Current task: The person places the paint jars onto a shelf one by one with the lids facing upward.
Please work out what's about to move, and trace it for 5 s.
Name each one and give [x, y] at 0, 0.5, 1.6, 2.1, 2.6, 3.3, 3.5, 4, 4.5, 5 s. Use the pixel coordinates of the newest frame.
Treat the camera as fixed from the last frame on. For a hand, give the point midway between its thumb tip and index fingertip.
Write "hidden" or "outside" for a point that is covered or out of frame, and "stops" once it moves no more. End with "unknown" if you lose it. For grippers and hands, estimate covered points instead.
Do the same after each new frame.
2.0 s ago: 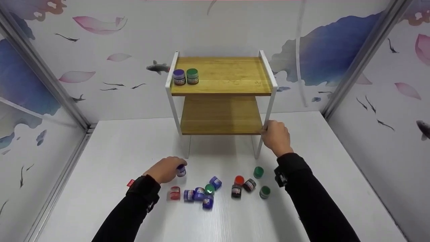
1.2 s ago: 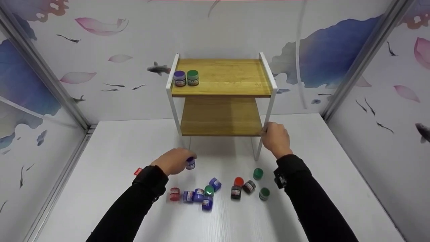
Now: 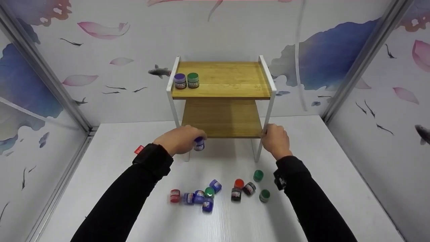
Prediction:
blue paint jar: [199, 144] [206, 134] [212, 98] [211, 86] [209, 81] stops
left hand: [205, 144] [210, 135] [217, 99] [215, 86] [213, 80] [211, 80] [212, 81] [215, 78] [217, 88] [217, 111]

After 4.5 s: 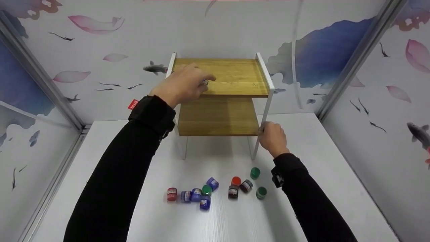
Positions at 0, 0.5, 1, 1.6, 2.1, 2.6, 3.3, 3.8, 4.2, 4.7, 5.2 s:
red paint jar: [172, 194] [172, 194] [172, 194] [172, 194] [172, 194] [172, 194] [173, 194] [172, 192] [172, 190] [171, 185] [171, 185]
left hand: [215, 86] [215, 108] [204, 130] [192, 152] [183, 168] [178, 183] [179, 193] [178, 191] [177, 190] [177, 185] [177, 184]

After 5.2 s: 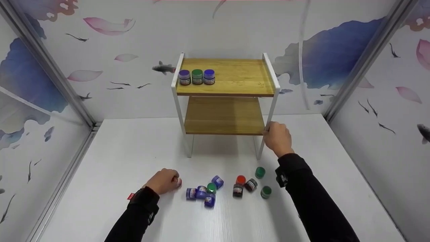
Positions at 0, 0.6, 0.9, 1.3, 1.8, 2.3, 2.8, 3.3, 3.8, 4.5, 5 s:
red paint jar: [177, 182] [178, 183] [178, 185] [178, 185] [178, 182] [180, 178] [183, 173] [189, 168] [192, 157] [196, 143] [201, 127]
left hand: [182, 181] [186, 183] [186, 181] [186, 182] [186, 179] [188, 175] [193, 172] [197, 167] [201, 157] [204, 141] [209, 126]

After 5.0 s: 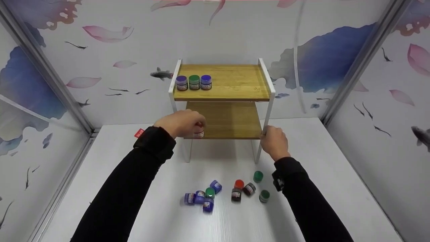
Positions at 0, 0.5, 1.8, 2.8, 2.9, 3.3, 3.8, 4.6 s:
red paint jar: [198, 132] [203, 115] [217, 85] stops
left hand: [206, 131] [212, 115] [224, 85] [225, 81] [226, 82] [224, 81] [229, 86] [224, 123]

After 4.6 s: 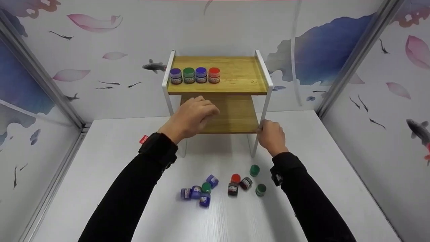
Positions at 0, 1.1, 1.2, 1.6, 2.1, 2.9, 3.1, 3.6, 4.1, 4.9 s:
blue paint jar: [185, 194] [185, 194] [185, 194] [186, 193] [187, 187] [188, 180] [189, 179] [190, 177] [192, 173] [197, 164]
left hand: [220, 117] [201, 174] [196, 179] [193, 192] [191, 188] [195, 180] [195, 179] [196, 175] [198, 171] [205, 163]

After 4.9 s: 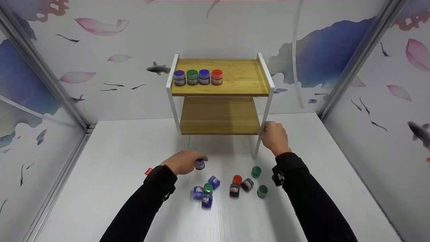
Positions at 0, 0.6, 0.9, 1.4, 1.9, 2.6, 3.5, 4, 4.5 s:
blue paint jar: [200, 164] [208, 159] [211, 155] [216, 146] [221, 135] [226, 117] [230, 82] [232, 77] [231, 78]
left hand: [207, 164] [215, 159] [218, 154] [223, 146] [229, 135] [233, 117] [238, 81] [237, 74] [236, 76]

